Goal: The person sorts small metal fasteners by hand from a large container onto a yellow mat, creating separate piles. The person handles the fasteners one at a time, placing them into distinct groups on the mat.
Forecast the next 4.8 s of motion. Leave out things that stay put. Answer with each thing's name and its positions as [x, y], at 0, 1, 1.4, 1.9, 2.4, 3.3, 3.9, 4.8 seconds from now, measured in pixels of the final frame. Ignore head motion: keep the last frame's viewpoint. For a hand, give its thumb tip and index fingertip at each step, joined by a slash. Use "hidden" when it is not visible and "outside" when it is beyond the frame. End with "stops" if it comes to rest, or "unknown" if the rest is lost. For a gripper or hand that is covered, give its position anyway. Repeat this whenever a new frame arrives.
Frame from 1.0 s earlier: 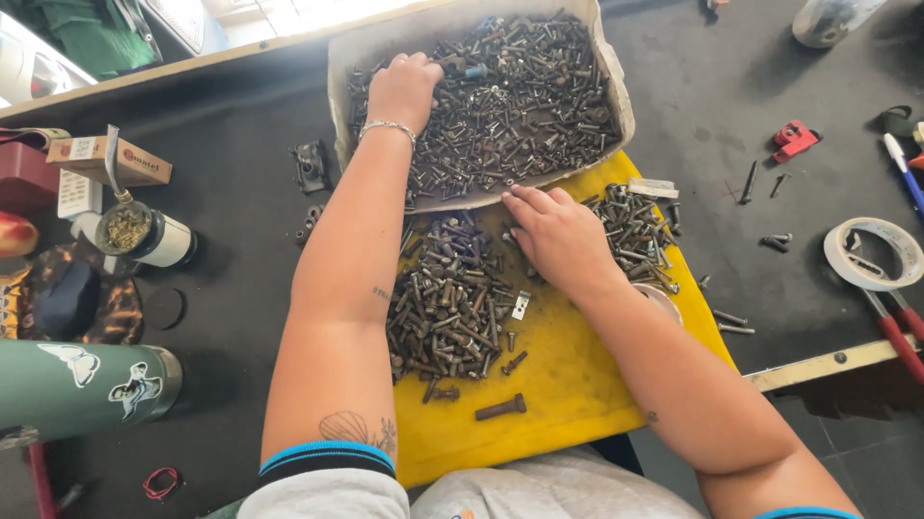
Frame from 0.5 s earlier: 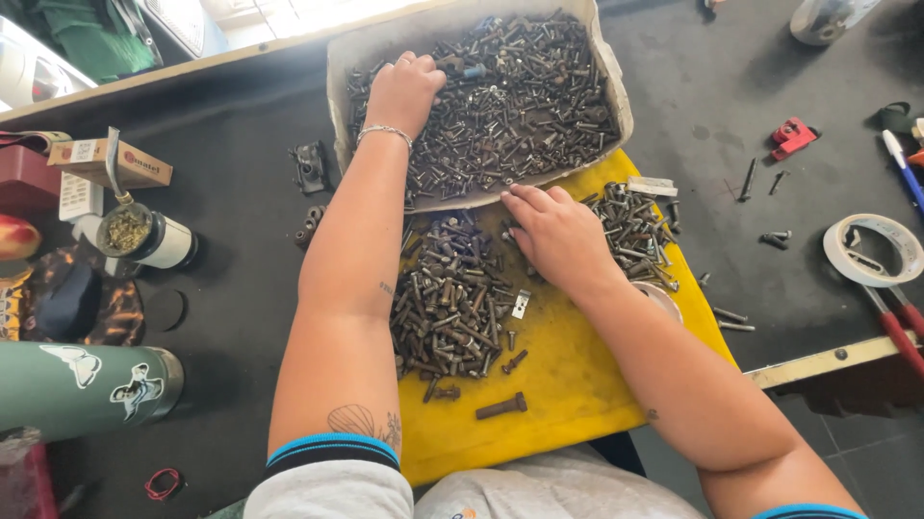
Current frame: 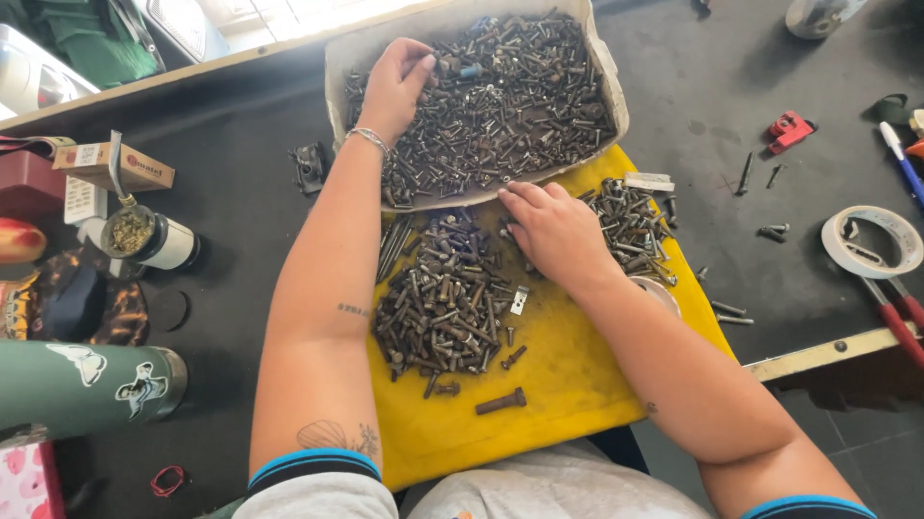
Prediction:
small dark metal fastener: [430, 61] [508, 188] hidden hidden hidden hidden hidden hidden
left hand: [429, 58]/[433, 59] [518, 205]/[519, 186] [385, 171]/[375, 153] [369, 178]/[356, 148] [365, 179]/[366, 163] [361, 178]/[358, 159] [371, 168]/[359, 165] [363, 171]/[359, 168]
right hand: [515, 227]/[503, 191] [573, 176]/[557, 166] [553, 184]/[547, 167] [547, 188]/[546, 175] [551, 192]/[549, 175] [550, 187]/[548, 174] [549, 182]/[548, 169] [554, 182]/[551, 167]

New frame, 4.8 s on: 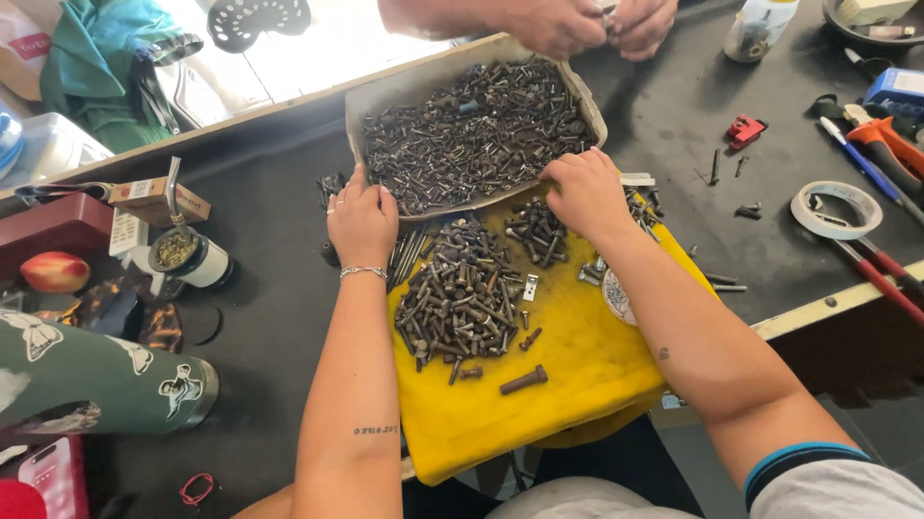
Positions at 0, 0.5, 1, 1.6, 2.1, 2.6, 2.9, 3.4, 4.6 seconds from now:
left hand: [384, 190]/[379, 191] [381, 189]/[378, 190] [381, 189]/[379, 190] [389, 190]/[382, 173] [388, 159]/[387, 153] [391, 151]/[391, 155] [388, 153]/[391, 158] [393, 153]/[394, 161] [544, 206]/[546, 192]
right hand: [551, 191]/[547, 179] [559, 199]/[549, 172] [557, 197]/[548, 174] [553, 197]/[545, 174] [557, 192]/[547, 177] [551, 198]/[546, 182] [551, 198]/[545, 181] [551, 197]/[546, 180] [637, 129]/[631, 101]

